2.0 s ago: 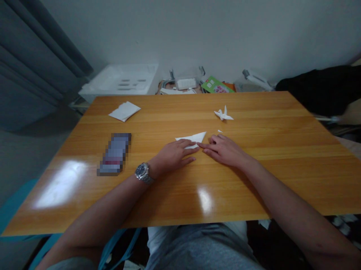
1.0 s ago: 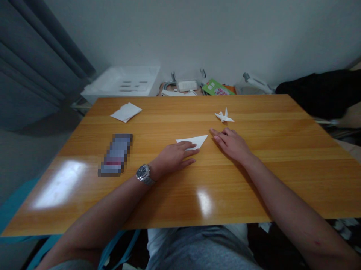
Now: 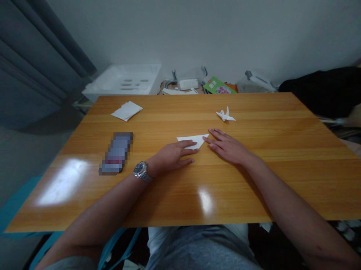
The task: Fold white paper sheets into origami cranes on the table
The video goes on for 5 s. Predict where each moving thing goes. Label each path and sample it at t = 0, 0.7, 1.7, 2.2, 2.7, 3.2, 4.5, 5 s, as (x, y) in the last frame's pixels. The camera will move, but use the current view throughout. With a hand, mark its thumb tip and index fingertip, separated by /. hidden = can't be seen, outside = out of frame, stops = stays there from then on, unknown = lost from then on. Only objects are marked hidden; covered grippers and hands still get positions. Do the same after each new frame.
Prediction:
left hand: (193, 161)/(199, 151) (193, 161)/(198, 151) (193, 154)/(196, 145) (193, 152)/(195, 144) (193, 149)/(193, 147) (192, 140)/(190, 139) (196, 156)/(199, 148) (195, 153)/(195, 149)
right hand: (210, 147)/(204, 139) (213, 141)/(207, 133) (207, 149)/(202, 146) (207, 148)/(205, 150) (206, 152)/(204, 146) (207, 144)/(206, 141) (207, 145)/(205, 142) (208, 158)/(201, 150)

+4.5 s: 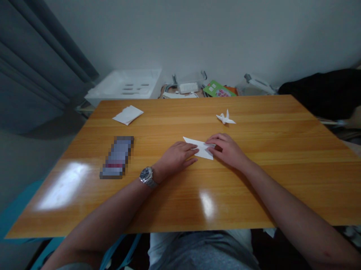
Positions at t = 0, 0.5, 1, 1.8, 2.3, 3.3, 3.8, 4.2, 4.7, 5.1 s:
left hand: (197, 160)/(199, 152) (196, 156)/(195, 152) (197, 158)/(198, 153) (200, 166)/(205, 156) (201, 166)/(204, 157) (197, 162)/(204, 156) (198, 165)/(205, 158) (199, 168)/(206, 156) (197, 165)/(203, 152) (197, 164)/(202, 153)
right hand: (208, 149)/(205, 145) (209, 161)/(201, 153) (210, 152)/(204, 150) (207, 146)/(208, 145) (205, 146)/(207, 143) (205, 146)/(207, 142) (205, 146)/(207, 142) (206, 145)/(206, 141) (209, 156)/(200, 149) (209, 157)/(202, 148)

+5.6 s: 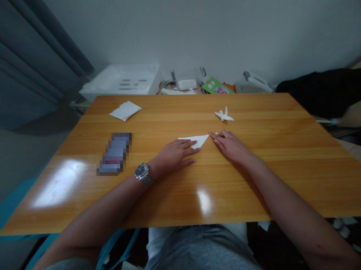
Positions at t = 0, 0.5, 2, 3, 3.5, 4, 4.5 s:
left hand: (195, 161)/(200, 150) (195, 162)/(200, 150) (194, 159)/(198, 147) (192, 153)/(193, 141) (193, 155)/(195, 144) (194, 159)/(194, 145) (192, 154)/(194, 145)
right hand: (215, 140)/(210, 133) (209, 148)/(201, 142) (208, 148)/(202, 143) (204, 155)/(199, 150) (207, 148)/(199, 139) (204, 151)/(197, 145) (203, 151)/(197, 147)

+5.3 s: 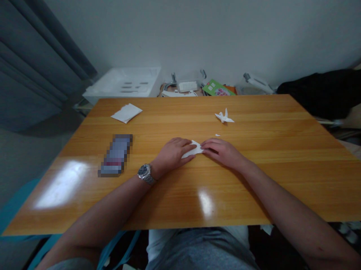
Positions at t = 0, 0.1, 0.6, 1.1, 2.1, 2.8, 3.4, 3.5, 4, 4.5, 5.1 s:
white paper sheet being folded: (195, 149) (195, 149) (196, 148) (196, 148) (196, 141) (198, 140) (197, 147) (196, 147) (197, 149) stops
left hand: (194, 156)/(197, 147) (194, 156)/(197, 148) (193, 154)/(196, 149) (194, 153)/(194, 148) (189, 145)/(189, 143) (195, 151)/(195, 148) (193, 151)/(193, 150) (193, 152)/(194, 151) (191, 152)/(192, 152) (192, 157)/(195, 151) (195, 156)/(195, 153)

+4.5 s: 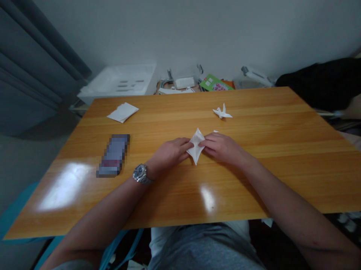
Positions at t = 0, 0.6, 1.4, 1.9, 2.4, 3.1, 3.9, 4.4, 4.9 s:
white paper sheet being folded: (196, 146) (198, 147) (194, 141) (195, 139) (198, 134) (198, 136) (200, 138) (199, 140) (195, 146)
left hand: (191, 154)/(193, 148) (193, 154)/(193, 150) (189, 153)/(189, 148) (195, 151)/(190, 143) (195, 147)/(193, 147) (195, 146)/(191, 152) (190, 140)/(187, 146) (188, 139)/(187, 146) (190, 140)/(187, 143)
right hand: (203, 148)/(201, 149) (200, 152)/(192, 147) (200, 150)/(198, 149) (198, 148)/(201, 149) (200, 142)/(202, 144) (201, 140)/(208, 133) (202, 139)/(203, 137) (201, 140)/(205, 141) (199, 143)/(200, 145)

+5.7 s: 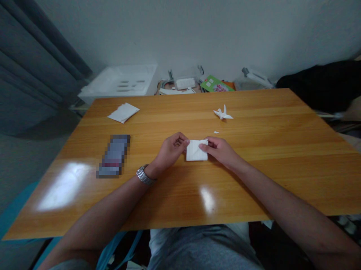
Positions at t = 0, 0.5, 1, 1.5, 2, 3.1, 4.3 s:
white paper sheet being folded: (197, 150) (200, 144) (200, 144) (200, 141) (200, 153) (198, 158) (201, 155)
left hand: (191, 141)/(187, 145) (193, 144)/(190, 146) (193, 144)/(189, 146) (192, 143)/(189, 141) (193, 145)/(192, 146) (194, 145)/(192, 147) (197, 149)/(194, 150)
right hand: (199, 146)/(200, 147) (202, 140)/(204, 141) (202, 140)/(204, 142) (203, 139)/(206, 143) (199, 146)/(199, 148) (198, 148)/(199, 152) (201, 143)/(202, 146)

